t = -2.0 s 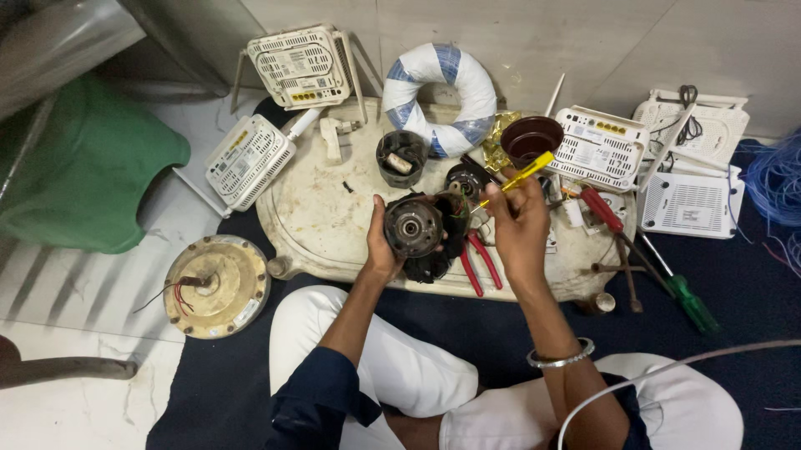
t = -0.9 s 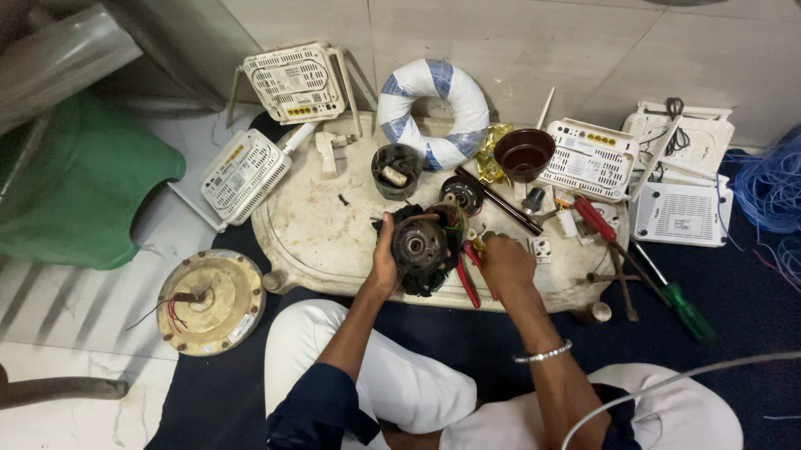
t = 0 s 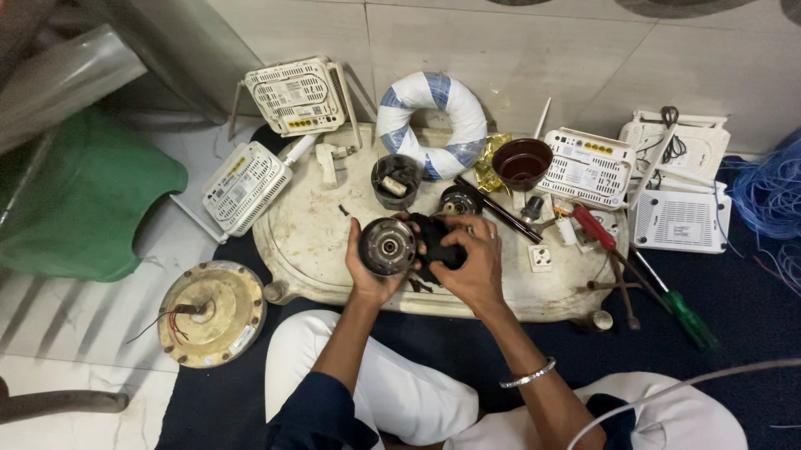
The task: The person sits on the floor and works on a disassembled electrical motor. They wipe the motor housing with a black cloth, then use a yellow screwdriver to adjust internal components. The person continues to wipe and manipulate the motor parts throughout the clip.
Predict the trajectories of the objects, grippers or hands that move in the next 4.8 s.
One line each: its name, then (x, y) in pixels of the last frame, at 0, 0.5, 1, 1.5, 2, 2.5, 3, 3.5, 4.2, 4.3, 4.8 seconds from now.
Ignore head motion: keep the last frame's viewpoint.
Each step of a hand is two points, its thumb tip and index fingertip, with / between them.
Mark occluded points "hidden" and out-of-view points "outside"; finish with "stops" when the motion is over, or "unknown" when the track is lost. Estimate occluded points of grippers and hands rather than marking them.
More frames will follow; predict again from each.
round metal motor housing: (388, 246) (390, 245) (410, 246) (417, 249) (420, 251) (423, 251) (415, 246) (413, 246) (425, 242) stops
black cloth: (436, 244) (468, 230) (453, 230) (445, 241) (432, 249) (433, 262) (473, 236) (426, 247) (437, 258) (437, 259) (433, 264)
left hand: (349, 220)/(406, 216) (352, 217)/(407, 217) (379, 219)/(420, 219) (386, 223)/(424, 226) (394, 232)/(425, 229) (400, 237)/(419, 223) (380, 226)/(410, 212) (381, 225)/(411, 210) (400, 256)/(422, 211) (403, 253)/(421, 214) (396, 256)/(423, 220)
right hand: (440, 261)/(448, 247) (496, 222)/(512, 207) (449, 239)/(471, 223) (428, 269)/(404, 245) (434, 261)/(420, 235) (432, 269)/(438, 261) (478, 219)/(495, 205) (428, 242)/(434, 227) (413, 266)/(418, 241) (416, 267)/(414, 251) (416, 282)/(411, 267)

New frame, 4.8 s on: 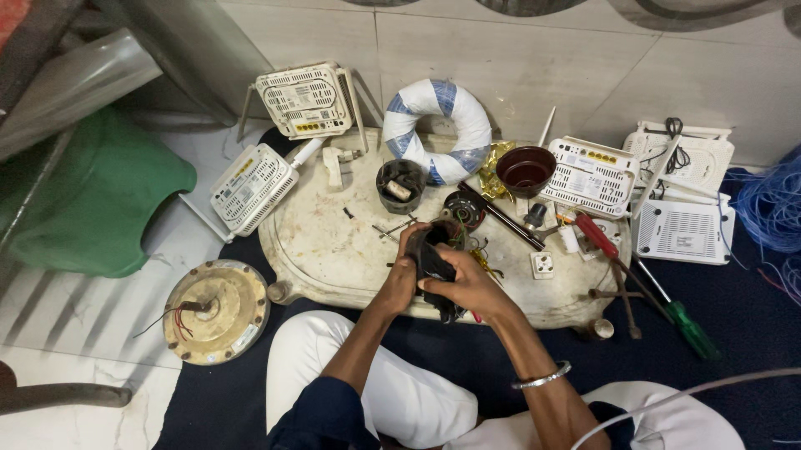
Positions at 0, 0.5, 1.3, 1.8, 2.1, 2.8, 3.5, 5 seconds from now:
round metal motor housing: (425, 247) (418, 255) (416, 253) (410, 251) (410, 250) (398, 247) (414, 254) (417, 248)
black cloth: (437, 269) (426, 271) (428, 254) (445, 247) (459, 251) (448, 250) (446, 265) (435, 281)
left hand: (401, 260)/(428, 225) (396, 242)/(423, 234) (391, 234)/(420, 230) (388, 230)/(414, 223) (381, 231)/(411, 220) (375, 237)/(395, 217) (397, 257)/(415, 224) (385, 234)/(423, 214)
right hand: (420, 286)/(415, 271) (418, 302)/(404, 281) (442, 281)/(412, 273) (429, 259)/(449, 237) (447, 239)/(465, 230) (465, 225)/(471, 232) (447, 234)/(449, 239) (443, 263)/(426, 241)

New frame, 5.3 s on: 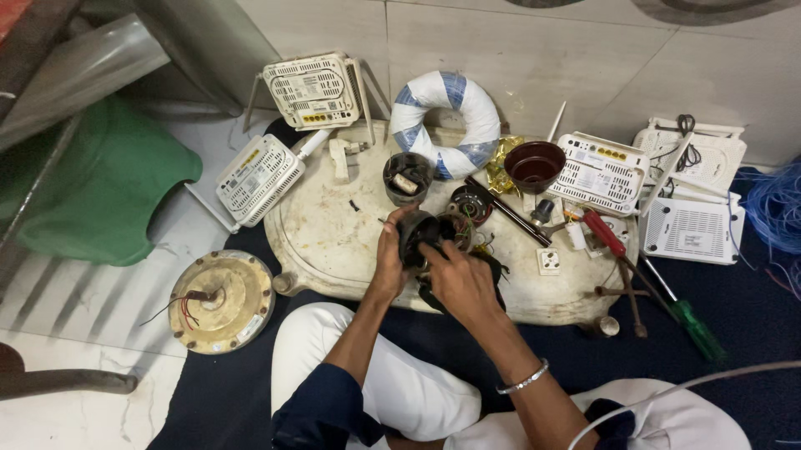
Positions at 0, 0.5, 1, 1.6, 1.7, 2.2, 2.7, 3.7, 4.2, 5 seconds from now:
round metal motor housing: (421, 236) (420, 230) (421, 234) (425, 236) (426, 238) (426, 235) (425, 237) (433, 242) (438, 243) (428, 241)
black cloth: (441, 269) (433, 288) (429, 286) (448, 283) (448, 284) (459, 281) (458, 283) (457, 291) (455, 287) (468, 279)
left hand: (384, 223)/(415, 206) (381, 220)/(428, 214) (387, 227)/(428, 227) (406, 229)/(426, 225) (410, 232)/(433, 227) (399, 231)/(422, 226) (405, 229)/(428, 231) (414, 233)/(439, 239) (420, 238)/(445, 241) (403, 234)/(435, 227)
right hand: (437, 266)/(424, 244) (425, 265)/(417, 246) (422, 270)/(411, 252) (461, 256)/(442, 228) (458, 255)/(441, 229) (437, 269)/(422, 251) (442, 254)/(439, 225) (457, 252)/(443, 233) (455, 258)/(446, 239) (423, 261)/(430, 246)

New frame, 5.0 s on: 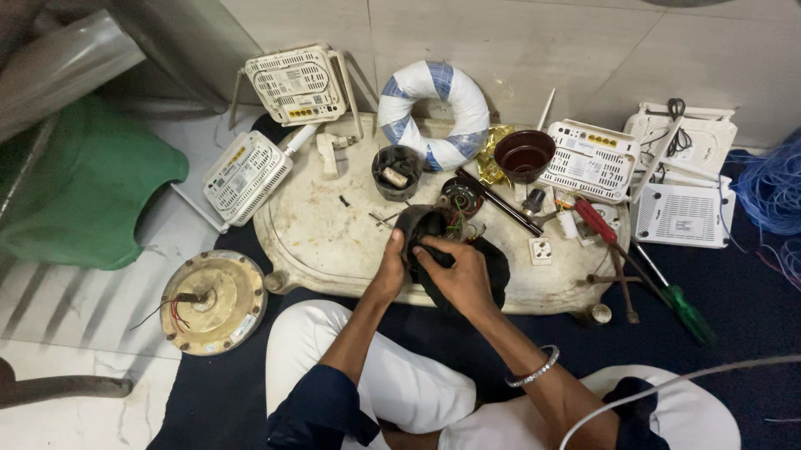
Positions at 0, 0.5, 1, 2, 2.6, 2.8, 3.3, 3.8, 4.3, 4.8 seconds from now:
black cloth: (463, 270) (447, 277) stops
left hand: (396, 226)/(428, 218) (404, 231)/(437, 231) (409, 237)/(437, 231) (399, 234)/(431, 228) (400, 237)/(433, 231) (399, 241)/(430, 230) (392, 238)/(424, 228) (394, 235)/(424, 225) (383, 221)/(430, 221) (404, 226)/(434, 230)
right hand: (417, 253)/(424, 238) (449, 242)/(441, 224) (443, 243)/(440, 226) (432, 253)/(432, 237) (447, 240)/(435, 225) (440, 246)/(434, 225) (425, 250)/(429, 236) (422, 252)/(426, 237) (447, 241)/(438, 224) (445, 239)/(437, 226)

